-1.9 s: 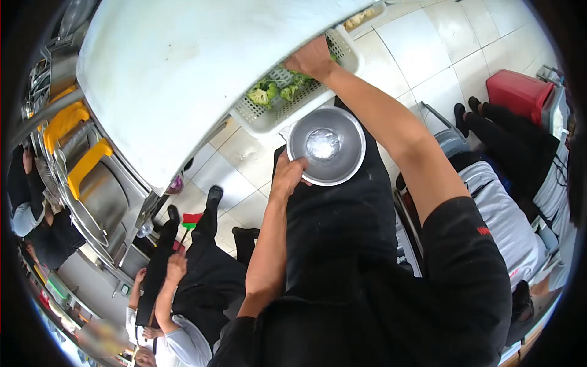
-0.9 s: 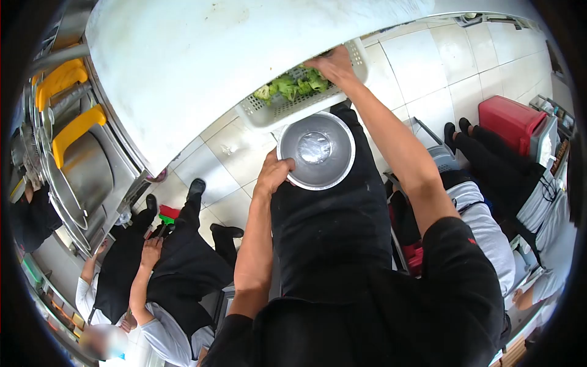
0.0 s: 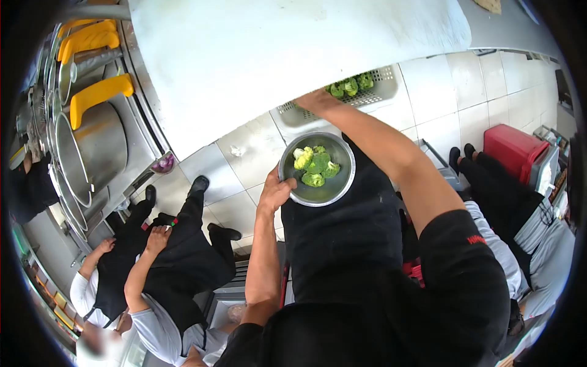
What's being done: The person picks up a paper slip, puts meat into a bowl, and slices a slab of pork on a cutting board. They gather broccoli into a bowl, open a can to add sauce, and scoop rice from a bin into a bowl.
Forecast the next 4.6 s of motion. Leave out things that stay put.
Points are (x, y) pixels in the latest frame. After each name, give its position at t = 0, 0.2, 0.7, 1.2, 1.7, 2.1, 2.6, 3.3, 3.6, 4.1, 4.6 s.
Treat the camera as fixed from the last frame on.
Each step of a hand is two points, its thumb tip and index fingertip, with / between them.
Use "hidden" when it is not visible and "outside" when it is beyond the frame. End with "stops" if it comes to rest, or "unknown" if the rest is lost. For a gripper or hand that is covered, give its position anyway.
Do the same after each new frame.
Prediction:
small steel bowl: (317, 169) (320, 169) (325, 165) (332, 154) (329, 153) (327, 153) (327, 153) (319, 161) (317, 162) (310, 158) (345, 149)
handful of broccoli florets: (316, 165) (318, 165) (324, 162) (327, 145) hidden hidden hidden hidden hidden hidden hidden
handful of broccoli florets: hidden hidden hidden (332, 171) (325, 159) (324, 160) (324, 159) hidden hidden hidden hidden
handful of broccoli florets: hidden hidden hidden hidden hidden hidden (355, 89) (317, 155) (320, 159) (313, 153) hidden
left hand: (295, 181)/(294, 163) (296, 182)/(297, 162) (301, 176)/(303, 156) (309, 169)/(312, 154) (305, 164)/(307, 151) (303, 167)/(305, 153) (302, 166)/(304, 153) (297, 168)/(301, 149) (292, 175)/(295, 157) (287, 174)/(289, 158) (317, 161)/(321, 142)
right hand: (282, 80)/(279, 68) (280, 81)/(279, 68) (279, 64)/(286, 51) (336, 185)/(325, 163) (306, 83)/(328, 60) (315, 70)/(327, 49) (339, 72)/(345, 53) (310, 122)/(318, 107) (289, 96)/(283, 77) (308, 79)/(304, 63) (351, 159)/(345, 139)

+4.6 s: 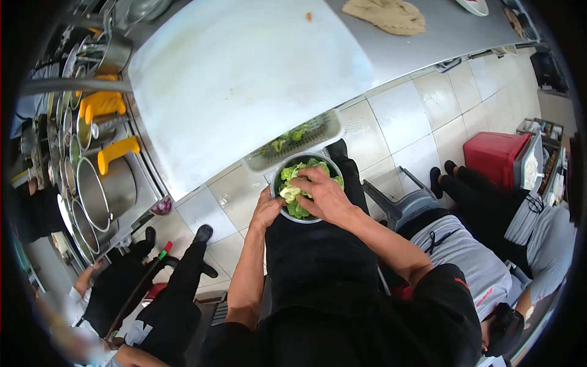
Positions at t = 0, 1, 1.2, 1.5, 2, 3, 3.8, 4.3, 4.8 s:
small steel bowl: (307, 188) (466, 14) hidden hidden hidden hidden outside outside hidden
left hand: (284, 200)/(288, 184) (447, 10)/(440, 4) unknown
right hand: (304, 195)/(296, 180) (537, 110)/(535, 105) (522, 99)/(521, 97) (505, 139)/(503, 141) (501, 146)/(500, 147) (511, 126)/(510, 127) (532, 76)/(532, 74) (529, 104)/(528, 109) (533, 91)/(533, 95)

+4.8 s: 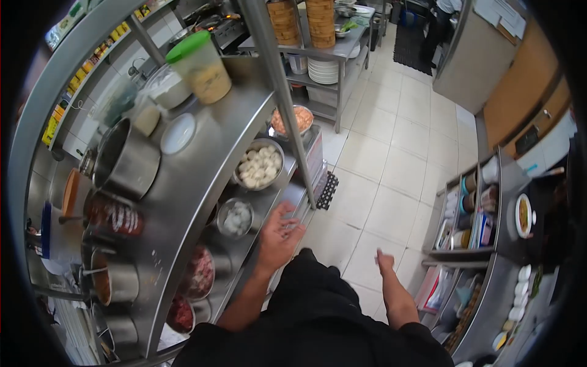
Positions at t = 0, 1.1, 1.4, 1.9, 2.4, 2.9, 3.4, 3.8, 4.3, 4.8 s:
yellow pull-tab can: hidden hidden hidden hidden hidden hidden (87, 70) (82, 80) (105, 62) (148, 57)
left hand: (305, 230)/(296, 207) (285, 118)/(276, 126) (286, 133)/(282, 144) (243, 66)/(242, 69) (190, 69)/(189, 71) (136, 57)/(135, 58) (91, 67)/(84, 72) (84, 75)/(80, 81) (104, 59)/(100, 63) (150, 53)/(143, 61)
right hand: (373, 252)/(377, 258) (283, 89)/(285, 90) (278, 102)/(279, 101) (232, 90)/(234, 90) (201, 80)/(206, 79) (169, 55)/(170, 54) (110, 46)/(110, 44) (108, 48)/(109, 46) (114, 57)/(108, 54) (150, 58)/(144, 56)

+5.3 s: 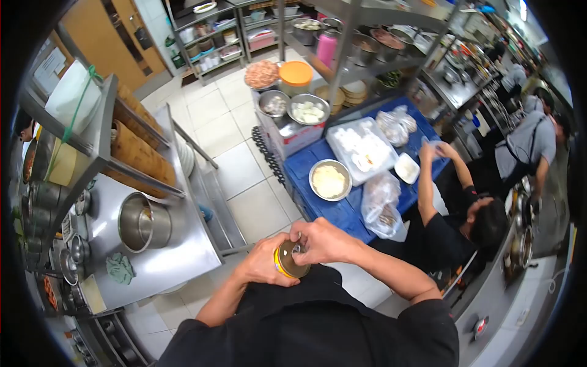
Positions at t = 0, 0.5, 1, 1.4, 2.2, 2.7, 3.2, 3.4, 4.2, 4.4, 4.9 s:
yellow pull-tab can: (291, 260) (218, 158) (174, 79) (185, 46) (232, 0) outside outside outside outside stops
left hand: (298, 278)/(296, 241) (229, 167)/(220, 146) (186, 80)/(168, 76) (189, 48)/(186, 43) (231, 2)/outside outside outside outside outside outside outside
right hand: (298, 251)/(299, 234) (225, 146)/(216, 136) (176, 72)/(172, 71) (187, 45)/(192, 40) outside outside outside outside outside stops

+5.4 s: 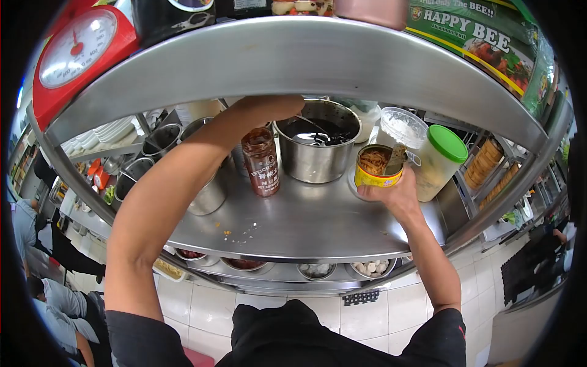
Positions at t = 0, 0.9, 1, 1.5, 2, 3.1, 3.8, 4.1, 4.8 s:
yellow pull-tab can: (378, 169) (370, 164) (372, 165) (371, 175) (369, 204) (89, 227) (76, 237) (70, 246) (66, 231)
metal sauce spoon: (312, 125) (337, 121) (343, 145) (363, 154) hidden hidden hidden hidden hidden
left hand: (299, 101)/(296, 99) (284, 110)/(288, 109) (291, 143)/(300, 135) (292, 206)/(313, 179) (297, 125)/(287, 120) (88, 239)/(86, 217) (77, 233)/(71, 232) (72, 241)/(67, 240) (67, 228)/(63, 226)
right hand: (362, 188)/(372, 162) (353, 179)/(371, 151) (354, 180)/(371, 150) (354, 201)/(363, 164) (356, 231)/(371, 189) (92, 259)/(100, 213) (113, 242)/(113, 233) (92, 244)/(94, 241) (90, 229)/(90, 225)

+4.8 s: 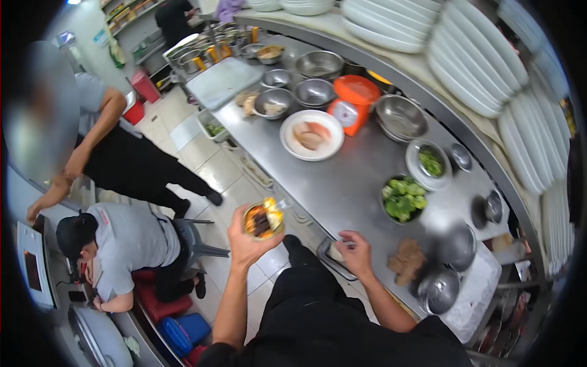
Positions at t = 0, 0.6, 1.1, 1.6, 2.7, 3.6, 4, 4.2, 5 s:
yellow pull-tab can: (262, 222) (247, 101) (257, 46) (232, 56) (231, 65) (231, 65) (231, 65) (231, 65) hidden
steel mixing bowl: (314, 92) (314, 92) (314, 92) (314, 92) (309, 94) (268, 123) (278, 119) (287, 135) (289, 340)
steel mixing bowl: hidden hidden hidden hidden hidden hidden (304, 174) (326, 186) (314, 231)
left hand: (281, 231)/(256, 205) (257, 103)/(243, 92) (264, 48)/(250, 49) (233, 100)/(238, 100) (298, 81)/(292, 80) (262, 100)/(263, 102) (265, 111)/(266, 111) (265, 137)/(269, 138) (292, 325)/(284, 323)
right hand: (338, 242)/(341, 232) (298, 140)/(301, 134) (289, 130)/(294, 127) (292, 173)/(299, 174) (315, 165)/(320, 165) (277, 145)/(285, 146) (317, 216)/(322, 223) (336, 215)/(338, 229) (237, 357)/(237, 357)

